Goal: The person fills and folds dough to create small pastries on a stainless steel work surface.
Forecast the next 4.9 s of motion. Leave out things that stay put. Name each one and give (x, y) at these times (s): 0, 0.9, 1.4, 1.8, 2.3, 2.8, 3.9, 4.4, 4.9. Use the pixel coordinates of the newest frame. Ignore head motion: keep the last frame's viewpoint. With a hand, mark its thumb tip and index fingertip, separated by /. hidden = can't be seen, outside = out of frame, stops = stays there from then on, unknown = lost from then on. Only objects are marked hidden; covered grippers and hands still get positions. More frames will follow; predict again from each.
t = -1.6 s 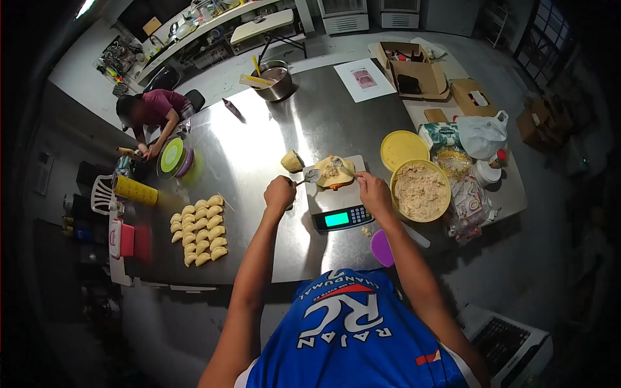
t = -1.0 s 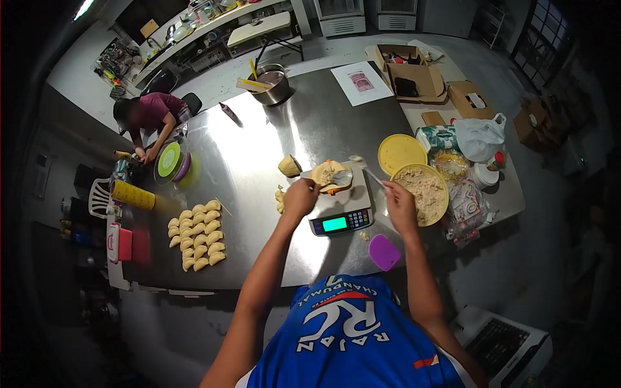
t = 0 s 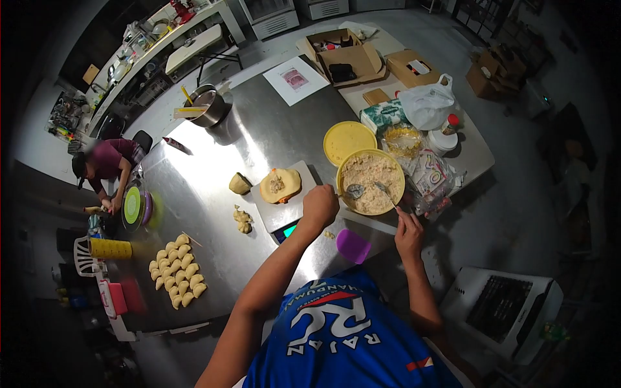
orange pastry mold: (281, 190) (279, 190) (279, 200) (298, 213) (290, 232) (225, 263) (219, 282) (214, 285) (214, 287)
filled dough pastry: (279, 184) (278, 185) (280, 197) (299, 210) (291, 228) (226, 259) (221, 279) (215, 283) (214, 285)
metal spoon: (389, 197) (388, 202) (388, 202) (388, 202) (388, 202) (388, 202) (389, 204) (374, 206) (378, 208)
left hand: (333, 196)/(328, 198) (268, 201)/(262, 190) (279, 217)/(267, 203) (287, 234)/(283, 220) (246, 241)/(254, 232) (202, 264)/(214, 247) (195, 283)/(211, 264) (192, 289)/(205, 270) (193, 290)/(205, 271)
right hand: (401, 217)/(399, 207) (283, 199)/(287, 181) (290, 188)/(303, 189) (313, 204)/(323, 208) (310, 220)/(304, 219) (226, 243)/(223, 249) (392, 229)/(395, 217) (378, 231)/(380, 222) (380, 236)/(383, 227)

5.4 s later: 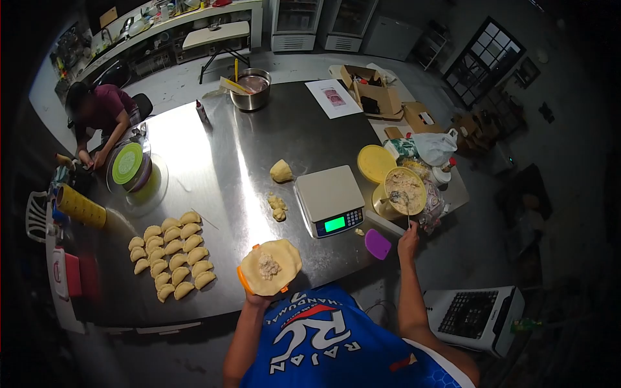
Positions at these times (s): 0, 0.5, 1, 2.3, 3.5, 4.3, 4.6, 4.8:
orange pastry mold: (266, 271) (261, 274) (256, 279) (246, 289) (227, 282) (220, 280) stops
filled dough pastry: (270, 267) (264, 271) (259, 276) (251, 282) (231, 274) stops
metal spoon: (408, 209) (408, 209) (408, 210) (252, 288) (234, 288) (220, 283) (226, 291) (227, 276)
left hand: (246, 269)/(260, 247) (240, 274)/(258, 251) (237, 278)/(253, 255) (234, 292)/(242, 265) (251, 284)/(218, 267) (217, 286)/(216, 255) (207, 280)/(213, 254) (205, 281)/(212, 254)
right hand: (410, 228)/(410, 222) (411, 229)/(411, 222) (410, 230)/(411, 224) (289, 280)/(297, 277) (270, 289)/(273, 285) (264, 279)/(262, 273) (267, 285)/(265, 280) (275, 267)/(272, 263)

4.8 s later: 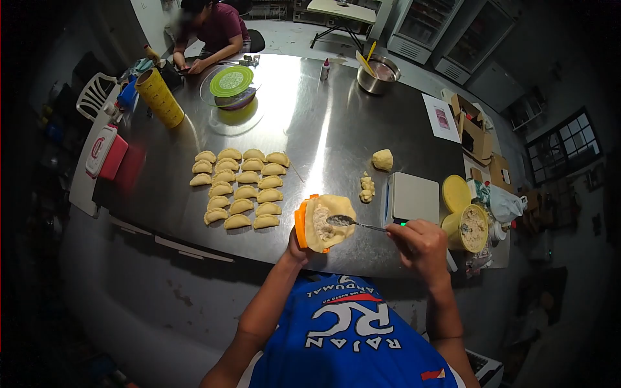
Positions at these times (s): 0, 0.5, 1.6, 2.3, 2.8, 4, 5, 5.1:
orange pastry mold: (316, 225) (334, 234) (353, 229) (371, 243) (350, 250) (352, 262) (329, 253) (329, 252)
filled dough pastry: (329, 222) (346, 237) (360, 224) (377, 235) (356, 240) (354, 252) (335, 244) (336, 243)
metal spoon: (357, 224) (355, 235) (483, 247) stops
left hand: (301, 221)/(318, 199) (333, 222)/(350, 220) (332, 219)/(354, 202) (358, 257)/(355, 220) (361, 267)/(351, 231) (356, 278)/(357, 256) (333, 268)/(328, 235) (333, 269)/(323, 230)
right hand: (392, 236)/(393, 231) (386, 228)/(383, 227) (489, 254)/(490, 253) (383, 269)/(404, 219) (372, 265)/(380, 240) (370, 250)/(370, 247) (412, 224)/(401, 231) (391, 223)/(385, 232)

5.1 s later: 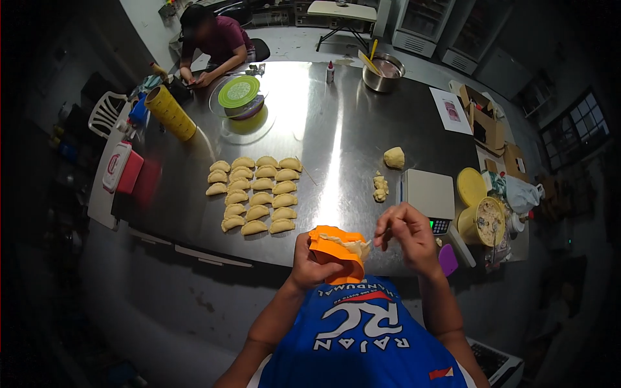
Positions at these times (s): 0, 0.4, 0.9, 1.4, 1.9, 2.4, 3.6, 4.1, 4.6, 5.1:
orange pastry mold: (338, 252) (331, 247) (336, 249) (334, 251) (321, 243) (320, 242) (334, 244) (331, 246) (327, 240) (323, 236)
filled dough pastry: (344, 243) (334, 240) (338, 242) (341, 244) (327, 236) (325, 237) (348, 251) (345, 254) (344, 246) (332, 224)
dough trimmings: (400, 235) (375, 235) hidden hidden hidden (369, 244) hidden hidden hidden hidden
left hand: (342, 269)/(331, 231) (337, 267)/(325, 230) (341, 267)/(340, 236) (334, 265)/(335, 232) (321, 257)/(320, 222) (321, 258)/(321, 222) (327, 232)/(348, 220) (326, 234)/(348, 224) (326, 230)/(346, 221) (327, 232)/(326, 212)
right hand: (395, 221)/(390, 230) (356, 257)/(347, 240) (358, 255)/(354, 243) (367, 256)/(372, 250) (353, 255)/(351, 240) (354, 250)/(350, 240) (366, 248)/(357, 241) (368, 245)/(354, 245) (363, 242)/(352, 243) (352, 242)/(350, 224)

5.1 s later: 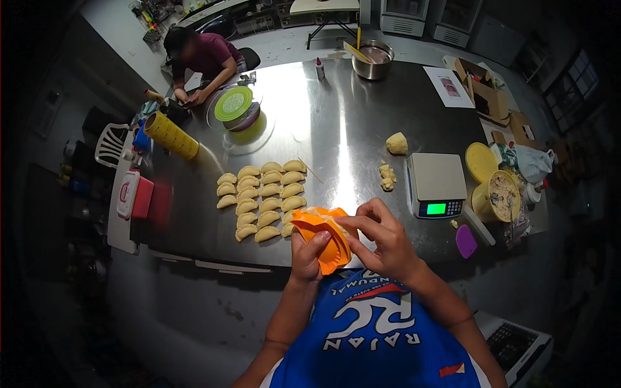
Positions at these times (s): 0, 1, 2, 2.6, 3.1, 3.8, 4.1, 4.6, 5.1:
orange pastry mold: (322, 236) (317, 233) (308, 221) (309, 218) (310, 216) (320, 215) (319, 215) (309, 215) (317, 214)
filled dough pastry: (330, 223) (323, 220) (315, 213) (317, 212) hidden hidden hidden hidden hidden
dough trimmings: hidden hidden hidden (356, 235) (354, 227) (357, 230) (358, 231) (382, 223) (367, 234)
left hand: (325, 232)/(322, 211) (317, 236)/(311, 209) (295, 222)/(306, 200) (293, 215)/(304, 197) (305, 212)/(300, 199) (330, 215)/(324, 202) (329, 217)/(324, 204) (314, 214)/(308, 200) (328, 211)/(319, 200)
right hand: (349, 239)/(344, 221) (348, 242)/(347, 227) (342, 239)/(334, 219) (355, 235)/(358, 235) (347, 221)/(342, 218) (348, 216)/(347, 224) (350, 224)/(353, 230) (393, 198)/(378, 219) (367, 215)/(369, 229)

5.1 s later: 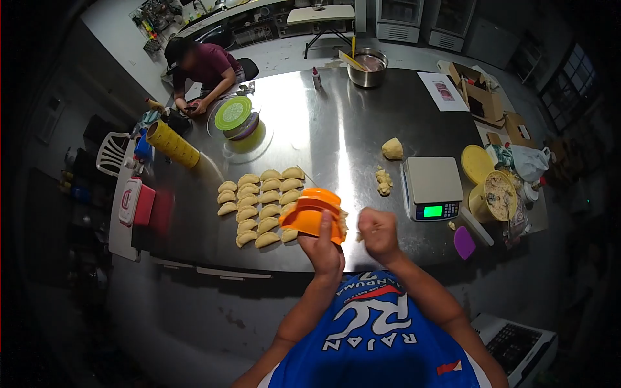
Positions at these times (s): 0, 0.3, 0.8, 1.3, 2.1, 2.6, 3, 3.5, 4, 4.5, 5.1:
orange pastry mold: (313, 215) (295, 212) (292, 242) (293, 247) (301, 241) (342, 237) (338, 219) (338, 236) (339, 234) (366, 224) (342, 222)
filled dough pastry: hidden hidden hidden hidden (299, 236) (341, 233) (339, 217) (341, 232) (352, 219) (378, 216) (399, 213)
dough trimmings: (362, 234) (391, 212) (386, 177) (375, 169) (381, 177) stops
left hand: (324, 212)/(315, 202) (294, 211)/(292, 201) (297, 239)/(294, 232) (298, 246)/(293, 239) (317, 245)/(302, 232) (353, 256)/(343, 232) (342, 229)/(331, 207) (336, 235)/(338, 220) (335, 237)/(341, 220) (373, 231)/(361, 217) (333, 223)/(335, 216)
right hand: (361, 216)/(364, 229) (399, 192)/(390, 197) (387, 173)/(390, 172) (370, 177)/(372, 170) (355, 196)/(358, 175) (360, 251)/(364, 227) (350, 235)/(357, 217) (350, 236)/(353, 236) (374, 212)/(381, 200) (369, 227)/(368, 216) (402, 210)/(402, 206)

